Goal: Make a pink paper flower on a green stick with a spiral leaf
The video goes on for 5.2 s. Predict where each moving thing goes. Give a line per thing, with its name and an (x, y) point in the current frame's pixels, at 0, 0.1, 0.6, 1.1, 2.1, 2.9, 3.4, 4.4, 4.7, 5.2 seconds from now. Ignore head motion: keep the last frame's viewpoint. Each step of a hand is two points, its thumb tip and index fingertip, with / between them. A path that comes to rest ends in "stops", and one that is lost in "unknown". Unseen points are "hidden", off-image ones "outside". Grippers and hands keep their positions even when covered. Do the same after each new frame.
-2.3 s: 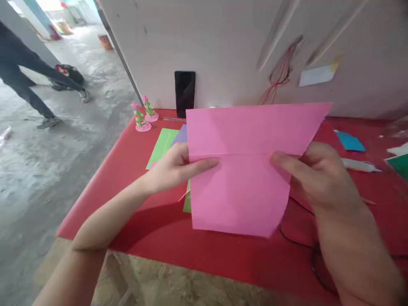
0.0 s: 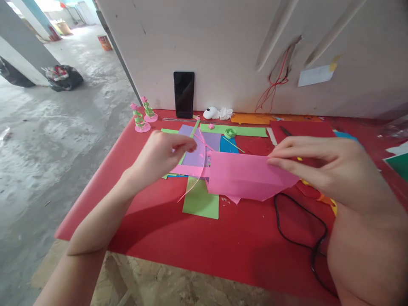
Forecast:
pink paper sheet: (247, 176) (246, 174) (232, 183) (233, 185) (230, 181) (230, 177) (235, 189) (223, 151) (230, 163) (231, 194)
left hand: (191, 146)/(197, 154) (193, 136)/(199, 142) (227, 178)/(233, 182) (231, 187)/(239, 188) (221, 176)/(228, 177) (224, 173)/(228, 174) (231, 184)/(237, 183) (231, 179)/(235, 157) (232, 178)/(234, 135) (223, 185)/(230, 185)
right hand: (265, 158)/(271, 170) (268, 160)/(272, 172) (254, 164)/(246, 172) (243, 176)/(239, 188) (265, 159)/(263, 164) (258, 162)/(255, 159) (241, 175)/(239, 188) (248, 168)/(232, 141) (258, 158)/(242, 157) (244, 177)/(235, 186)

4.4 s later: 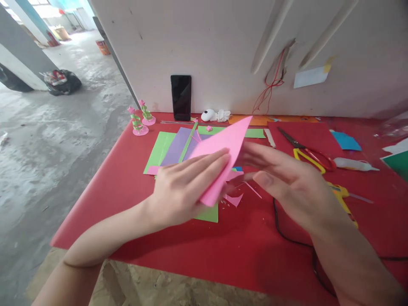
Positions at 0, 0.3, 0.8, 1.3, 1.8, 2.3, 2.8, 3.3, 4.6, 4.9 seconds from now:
pink paper sheet: (220, 155) (226, 167) (228, 198) (231, 190) (228, 182) (228, 200) (229, 189) (221, 187) (210, 198) (225, 193)
left hand: (228, 182)/(231, 161) (229, 182)/(229, 139) (220, 189)/(227, 189) (209, 184)/(220, 183) (202, 171)/(211, 176) (222, 198)/(230, 201) (212, 187)/(218, 187) (205, 177)/(200, 193) (193, 179)/(195, 190) (220, 186)/(216, 193)
right hand: (244, 172)/(228, 144) (255, 161)/(238, 160) (241, 180)/(232, 190) (261, 163)/(257, 170) (283, 134)/(278, 133) (240, 185)/(237, 194) (258, 167)/(255, 174) (287, 134)/(282, 133) (265, 141)/(261, 141) (248, 167)/(242, 169)

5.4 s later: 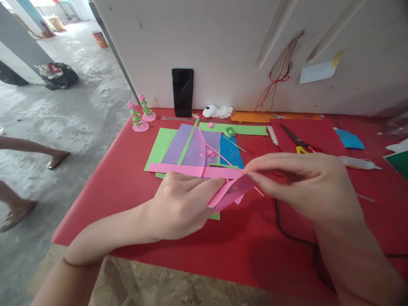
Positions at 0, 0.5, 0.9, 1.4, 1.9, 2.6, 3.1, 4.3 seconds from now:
pink paper sheet: (231, 192) (217, 174) (217, 149) (223, 195) (236, 190) (224, 169) (228, 163) (239, 177)
left hand: (219, 186)/(216, 194) (202, 163)/(201, 177) (253, 212)/(243, 167) (225, 182)/(220, 193) (228, 185)/(230, 189) (210, 154)/(208, 175) (217, 148)/(209, 107) (226, 178)/(225, 187)
right hand: (248, 170)/(245, 178) (261, 142)/(259, 144) (251, 162)/(233, 142) (250, 169)/(239, 173) (241, 175)/(234, 182) (271, 137)/(267, 141) (250, 165)/(241, 133) (242, 172)/(257, 170)

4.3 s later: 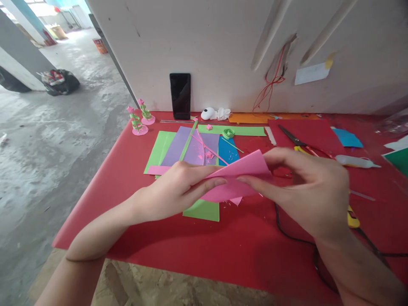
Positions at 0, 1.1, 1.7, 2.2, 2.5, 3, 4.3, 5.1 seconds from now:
pink paper sheet: (235, 178) (248, 179) (232, 191) (235, 197) (233, 196) (230, 186) (220, 178) (230, 195)
left hand: (222, 179)/(221, 189) (218, 177)/(219, 174) (222, 179)/(219, 189) (232, 192)/(230, 188) (224, 189)/(228, 185) (205, 178)/(218, 180) (223, 173)/(213, 167) (227, 186)/(228, 191)
right hand: (237, 173)/(252, 171) (298, 158)/(304, 160) (254, 164)/(253, 173) (241, 178)/(240, 189) (239, 178)/(237, 187) (258, 154)/(255, 161) (255, 168)/(240, 172) (243, 172)/(236, 179)

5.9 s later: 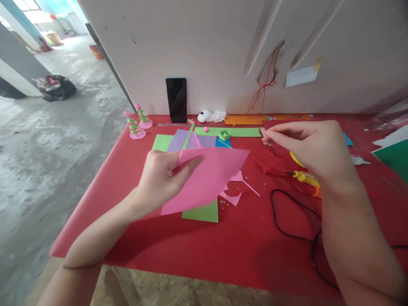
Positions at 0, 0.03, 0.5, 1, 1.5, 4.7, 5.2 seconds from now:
pink paper sheet: (204, 178) (204, 182) (214, 197) (195, 148) (201, 145) (186, 93) (189, 82)
left hand: (198, 157)/(175, 182) (201, 158)/(174, 179) (213, 147)/(197, 167) (220, 177)/(223, 167) (215, 162)/(212, 177) (194, 103)/(205, 102) (213, 114)/(206, 128)
right hand: (266, 133)/(263, 139) (263, 135)/(258, 140) (240, 162)/(230, 164) (239, 141)/(239, 147) (286, 127)/(281, 139) unknown

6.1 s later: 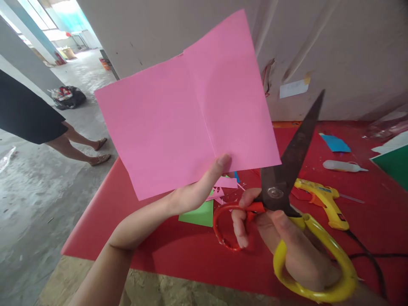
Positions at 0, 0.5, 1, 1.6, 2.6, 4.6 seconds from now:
pink paper sheet: (191, 115) (192, 114) (200, 123) (200, 119) (207, 127) (178, 99)
left hand: (216, 152)/(232, 179) (212, 148)/(218, 177) (226, 155)/(231, 184) (215, 150)/(217, 176) (230, 158)/(222, 185) (196, 129)/(199, 155)
right hand: (272, 204)/(241, 213) (260, 203)/(233, 216) (279, 193)/(247, 206) (267, 199)/(243, 210) (270, 186)/(251, 205) unknown

